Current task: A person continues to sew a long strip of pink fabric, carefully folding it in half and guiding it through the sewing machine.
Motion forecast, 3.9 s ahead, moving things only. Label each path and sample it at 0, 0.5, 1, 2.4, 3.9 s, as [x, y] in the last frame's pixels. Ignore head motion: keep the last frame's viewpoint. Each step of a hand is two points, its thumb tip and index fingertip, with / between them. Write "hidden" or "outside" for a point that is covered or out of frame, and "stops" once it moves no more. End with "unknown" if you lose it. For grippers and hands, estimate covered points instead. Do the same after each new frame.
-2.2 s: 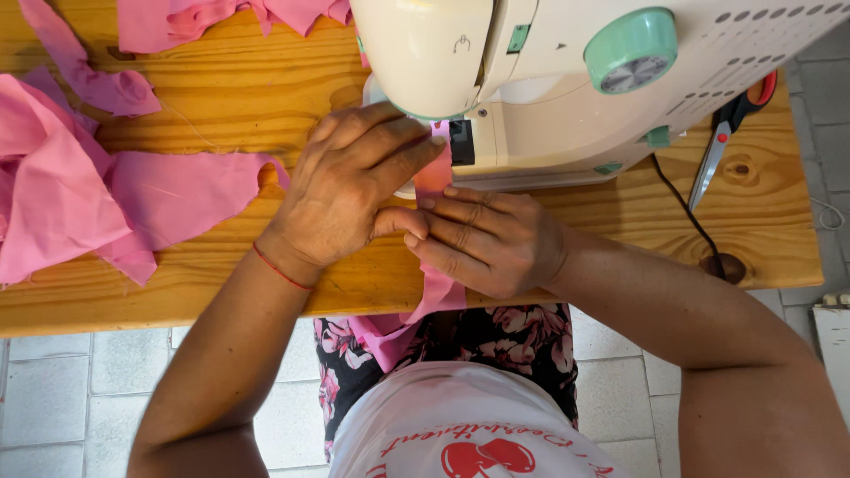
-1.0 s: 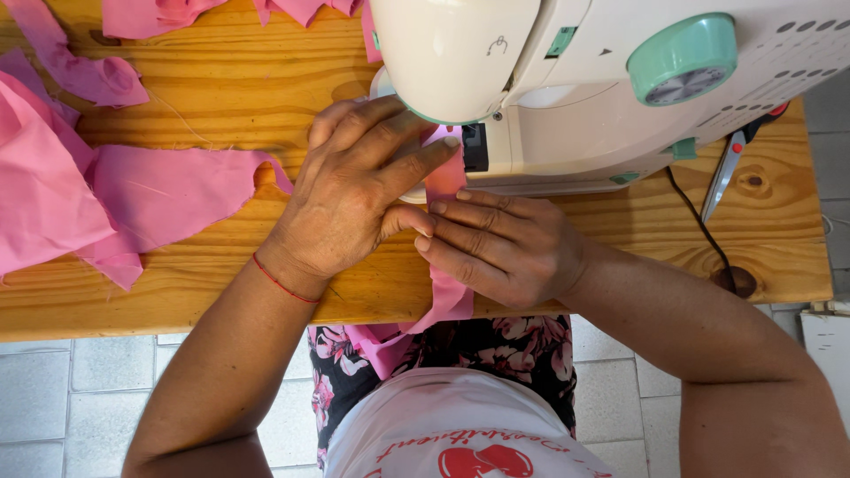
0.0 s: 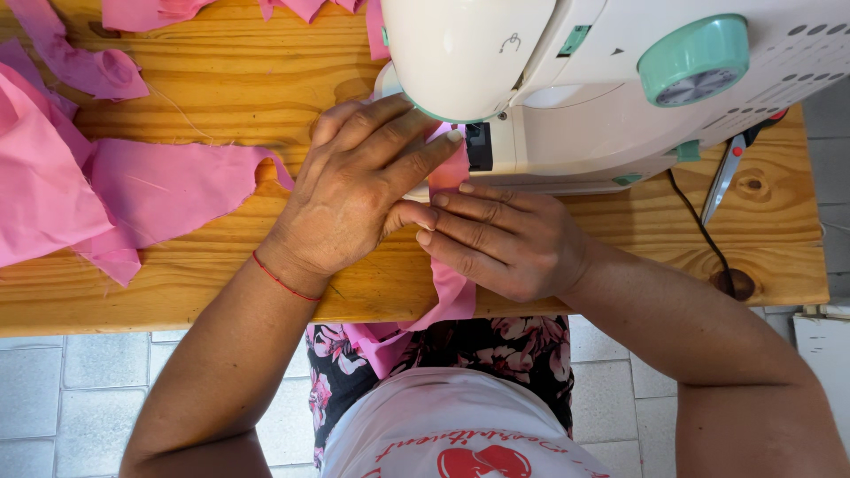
long pink fabric strip: [450, 174] [452, 174] [452, 174] [452, 175] [456, 214]
left hand: [432, 227]/[454, 135] [434, 229]/[457, 141] [437, 233]/[456, 145] [419, 197]/[430, 138] [459, 242]/[454, 236]
right hand: [428, 237]/[424, 237] [427, 238]/[421, 234] [422, 234]/[418, 230] [434, 249]/[435, 243] [484, 333]/[459, 325]

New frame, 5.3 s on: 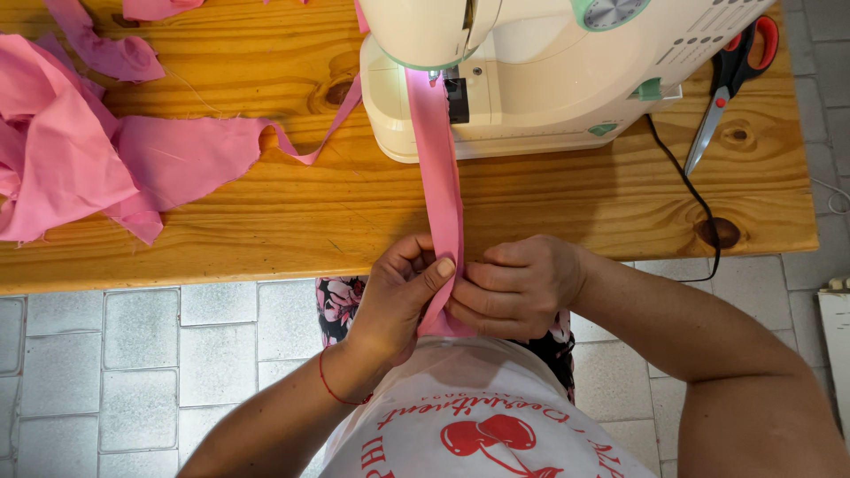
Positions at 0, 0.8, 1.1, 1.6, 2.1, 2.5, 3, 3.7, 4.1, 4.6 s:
long pink fabric strip: [440, 179] [435, 180] [433, 183] [435, 186] [440, 203] [442, 222] [435, 148] [432, 136] stops
left hand: [456, 254]/[455, 254] [449, 259]/[443, 261] [450, 263]/[442, 264] [453, 264]/[441, 266] [462, 266]/[452, 273] [459, 271]/[449, 282] [409, 187]/[429, 103] [406, 186]/[428, 102] [417, 188]/[430, 99] [410, 190]/[432, 104]
right hand: [458, 309]/[449, 305] [447, 270]/[454, 280] [446, 137]/[441, 119] [423, 127]/[393, 120] [419, 176]/[407, 164] [421, 200]/[409, 185] [422, 224]/[412, 215] [429, 228]/[409, 211] [425, 223]/[408, 211] [425, 217]/[409, 211]

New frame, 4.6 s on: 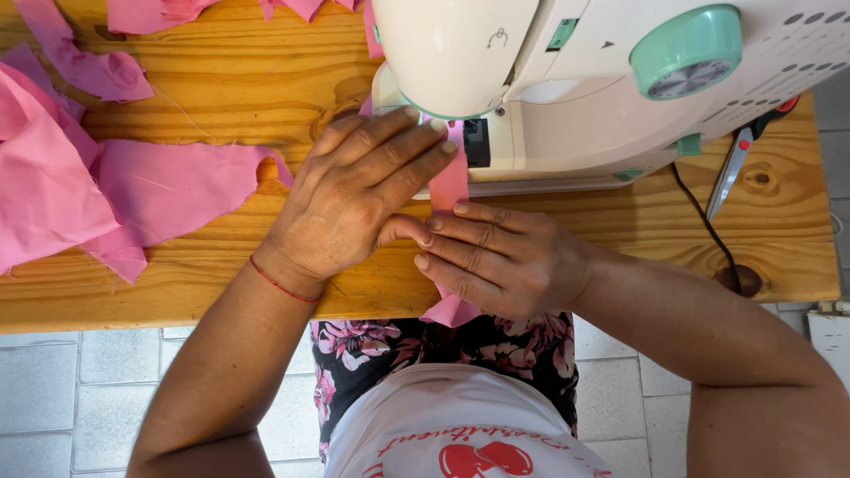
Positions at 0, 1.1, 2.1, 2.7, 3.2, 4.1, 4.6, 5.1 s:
long pink fabric strip: [449, 186] [451, 182] [451, 182] [450, 181] [450, 180] [455, 198] stops
left hand: [427, 245]/[451, 147] [434, 235]/[451, 136] [431, 243]/[451, 137] [431, 239]/[451, 135] [433, 236]/[452, 135] [424, 179]/[454, 151] [441, 180]/[464, 155] [438, 178]/[461, 148]
right hand: [438, 267]/[421, 261] [444, 268]/[425, 261] [440, 262]/[425, 256] [438, 258]/[424, 252] [436, 258]/[423, 254] [455, 305]/[429, 281] [447, 302]/[426, 284] [446, 301]/[426, 278]

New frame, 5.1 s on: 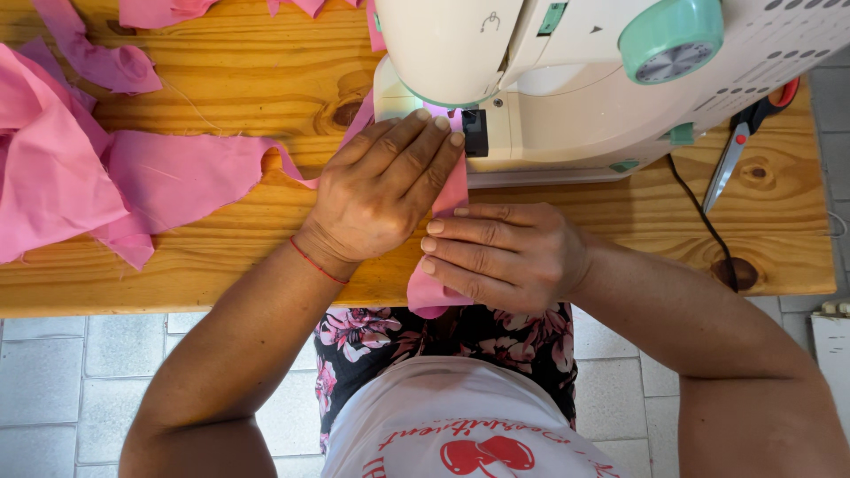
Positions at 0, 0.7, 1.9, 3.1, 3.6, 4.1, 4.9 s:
long pink fabric strip: [452, 189] [454, 185] [454, 209] [452, 208] [448, 182] [446, 183] [448, 203]
left hand: [436, 165]/[459, 137] [435, 157]/[460, 128] [445, 173]/[457, 162] [438, 163]/[456, 149] [447, 215]/[447, 208] [435, 228]/[444, 233] [438, 298]/[432, 290]
right hand: [443, 285]/[424, 264] [437, 273]/[423, 259] [460, 272]/[444, 273] [455, 264]/[442, 266] [469, 217]/[475, 227] [454, 213]/[445, 198] [453, 271]/[464, 249]

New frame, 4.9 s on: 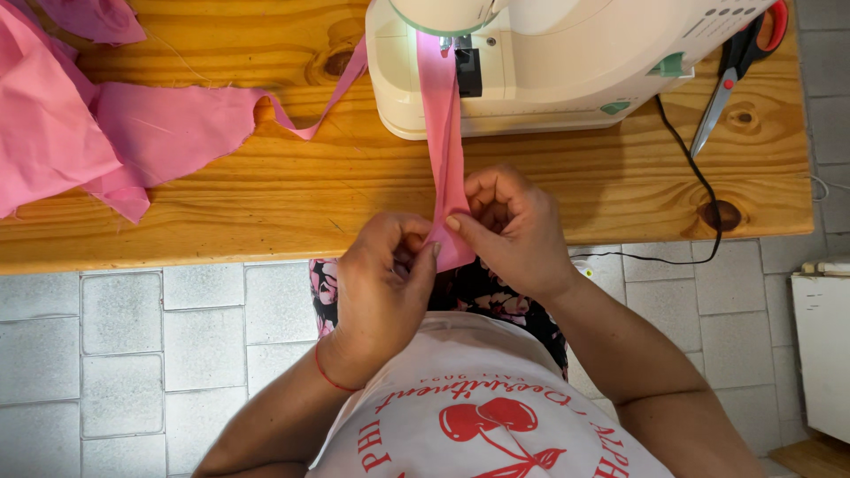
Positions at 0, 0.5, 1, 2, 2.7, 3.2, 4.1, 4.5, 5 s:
long pink fabric strip: [444, 149] [444, 148] [444, 147] [455, 189] [446, 129] [442, 152] [442, 102] stops
left hand: [435, 244]/[430, 235] [444, 250]/[445, 235] [452, 255]/[453, 232] [445, 172]/[472, 132] [444, 216]/[467, 182] [445, 225]/[467, 192] [423, 192]/[437, 70] [423, 186]/[437, 66] [426, 193]/[437, 68]
right hand: [449, 218]/[460, 197] [452, 222]/[461, 208] [461, 219]/[458, 219] [461, 211]/[468, 220] [484, 121]/[470, 99] [428, 133]/[410, 120] [435, 183]/[419, 168] [434, 181]/[421, 167] [440, 185]/[420, 169]

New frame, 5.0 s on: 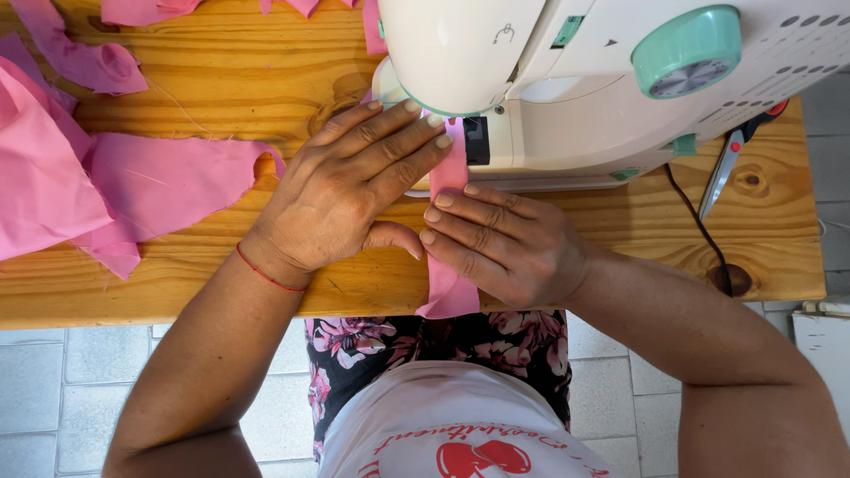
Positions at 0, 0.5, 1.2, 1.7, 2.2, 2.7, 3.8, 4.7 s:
long pink fabric strip: [449, 174] [452, 175] [454, 173] [456, 174] [455, 173] [454, 172] [450, 172] [453, 212]
left hand: [430, 264]/[444, 138] [433, 266]/[447, 141] [434, 269]/[449, 146] [432, 263]/[452, 148] [433, 257]/[451, 139] [440, 247]/[454, 140] [440, 205]/[450, 132] [458, 319]/[446, 312]
right hand: [445, 258]/[425, 240] [441, 255]/[427, 240] [443, 252]/[429, 235] [440, 247]/[428, 234] [432, 248]/[427, 236] [434, 244]/[426, 235] [435, 246]/[425, 238] [456, 291]/[459, 289]

